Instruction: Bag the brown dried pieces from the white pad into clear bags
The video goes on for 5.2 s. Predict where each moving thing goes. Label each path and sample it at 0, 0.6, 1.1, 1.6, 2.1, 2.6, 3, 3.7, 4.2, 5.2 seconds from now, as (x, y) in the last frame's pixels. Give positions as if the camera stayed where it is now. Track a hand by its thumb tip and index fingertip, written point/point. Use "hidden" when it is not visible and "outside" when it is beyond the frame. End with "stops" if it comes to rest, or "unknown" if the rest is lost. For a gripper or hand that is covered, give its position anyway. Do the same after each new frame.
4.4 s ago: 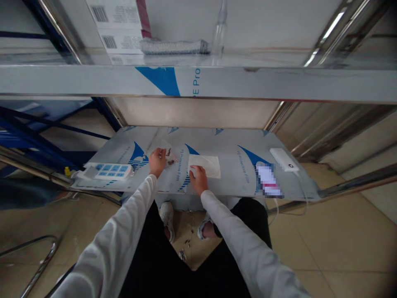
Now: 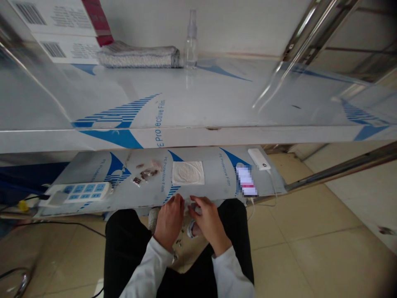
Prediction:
small clear zip bag: (188, 208) (187, 203) (188, 199) (188, 172) (185, 167) (197, 163) (211, 172) (213, 171) (213, 171) hidden
small clear zip bag: hidden hidden hidden hidden hidden (140, 174) (171, 182) (193, 200) (185, 193) (183, 167)
left hand: (180, 201)/(183, 204) (178, 195)/(180, 198) (187, 198)/(188, 201) (150, 189)/(150, 188) unknown
right hand: (192, 209)/(188, 195) (183, 211)/(182, 191) (185, 206)/(184, 184) (189, 179)/(189, 170) (183, 170)/(182, 169) (197, 169)/(196, 160) (202, 172)/(205, 168) (198, 195)/(194, 188) (181, 199)/(181, 185) (187, 171)/(182, 168)

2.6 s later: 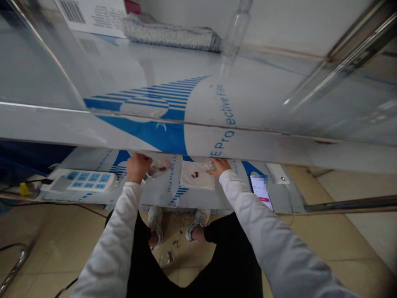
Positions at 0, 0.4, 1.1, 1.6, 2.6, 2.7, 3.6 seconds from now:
small clear zip bag: (209, 166) (227, 179) (229, 178) (229, 178) hidden hidden hidden
small clear zip bag: (150, 170) (184, 185) (207, 209) (199, 201) (195, 168) (195, 167) (230, 172)
left hand: (152, 160)/(150, 165) (191, 189)/(189, 190) (199, 204)/(197, 207) (192, 197)/(190, 201) (166, 162)/(162, 160) (165, 161)/(161, 159) (155, 162)/(152, 164)
right hand: (209, 172)/(208, 162) (218, 178)/(221, 173) (212, 205)/(209, 196) (193, 207)/(196, 191) (198, 173)/(193, 169) (199, 174)/(192, 168) (227, 171)/(234, 163)

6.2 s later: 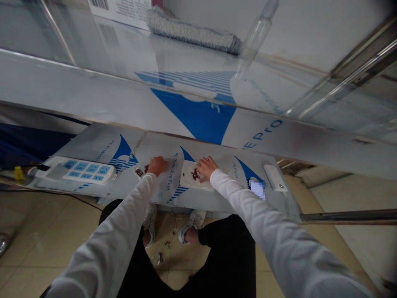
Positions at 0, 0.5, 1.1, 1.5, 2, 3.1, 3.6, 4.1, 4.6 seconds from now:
small clear zip bag: (198, 171) (228, 176) hidden hidden hidden hidden hidden hidden hidden
small clear zip bag: hidden (170, 177) (209, 219) (203, 219) (202, 221) (203, 180) (196, 169) (217, 169) (232, 176)
left hand: (169, 164)/(165, 160) (174, 174)/(172, 178) (210, 215)/(208, 219) (204, 222)/(202, 226) (202, 228)/(199, 233) (172, 168)/(170, 175) (166, 164)/(162, 162) (161, 168)/(156, 167) (152, 164)/(148, 165)
right hand: (201, 181)/(198, 168) (229, 176)/(243, 168) (212, 211)/(207, 219) (205, 220)/(199, 228) (204, 222)/(199, 230) (198, 188)/(199, 177) (200, 178)/(197, 172) (214, 173)/(216, 163) (230, 174)/(242, 167)

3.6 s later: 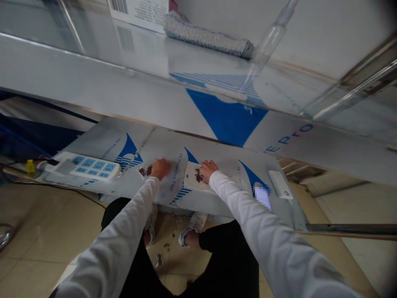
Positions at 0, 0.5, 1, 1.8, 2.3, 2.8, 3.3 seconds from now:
small clear zip bag: (200, 171) (221, 172) (236, 180) hidden hidden hidden hidden
small clear zip bag: hidden hidden (155, 165) (204, 227) (200, 229) (199, 227) (208, 238)
left hand: (171, 164)/(166, 162) (165, 168)/(160, 167) (157, 163)/(153, 164) (207, 234)/(203, 235) (203, 236)/(201, 237) (202, 234)/(199, 237) (202, 237)/(199, 245)
right hand: (204, 180)/(201, 174) (218, 176)/(220, 166) (235, 177)/(247, 172) (210, 231)/(201, 232) (202, 238)/(196, 230) (202, 241)/(196, 234) (217, 243)/(222, 218)

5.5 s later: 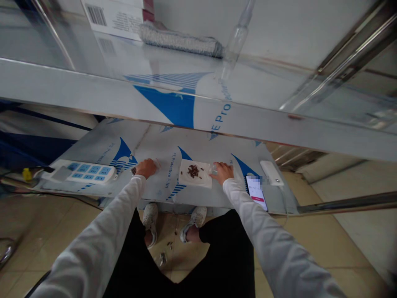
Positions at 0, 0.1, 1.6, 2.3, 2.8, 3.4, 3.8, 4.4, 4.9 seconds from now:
small clear zip bag: hidden hidden (189, 210) (193, 225) (193, 221) (199, 171) (194, 167) (202, 166) (191, 167)
right hand: (210, 173)/(213, 164) (212, 173)/(217, 164) (194, 215)/(189, 208) (197, 217)/(194, 222) (186, 242)/(191, 205) (196, 178)/(196, 169) (197, 169)/(193, 166) (202, 174)/(199, 162) (190, 163)/(189, 166)

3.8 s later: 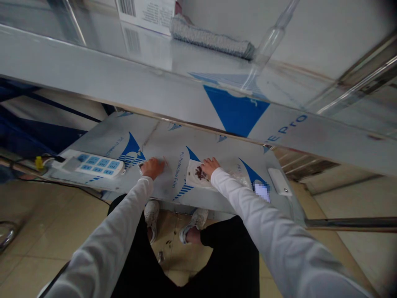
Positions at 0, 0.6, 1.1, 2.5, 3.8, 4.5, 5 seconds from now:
small clear zip bag: (202, 170) (210, 169) (200, 169) (230, 178) hidden hidden hidden
small clear zip bag: hidden hidden hidden (147, 162) (216, 228) (206, 172) (202, 169)
left hand: (164, 162)/(155, 163) (159, 164)/(156, 163) (159, 164)/(155, 162) (153, 164)/(150, 166) (205, 217)/(203, 224) (166, 165)/(163, 166) (165, 164)/(162, 164)
right hand: (206, 171)/(202, 169) (211, 177)/(208, 164) (199, 165)/(197, 168) (231, 175)/(241, 167) (205, 242)/(212, 211) (208, 178)/(206, 170) (204, 170)/(202, 169)

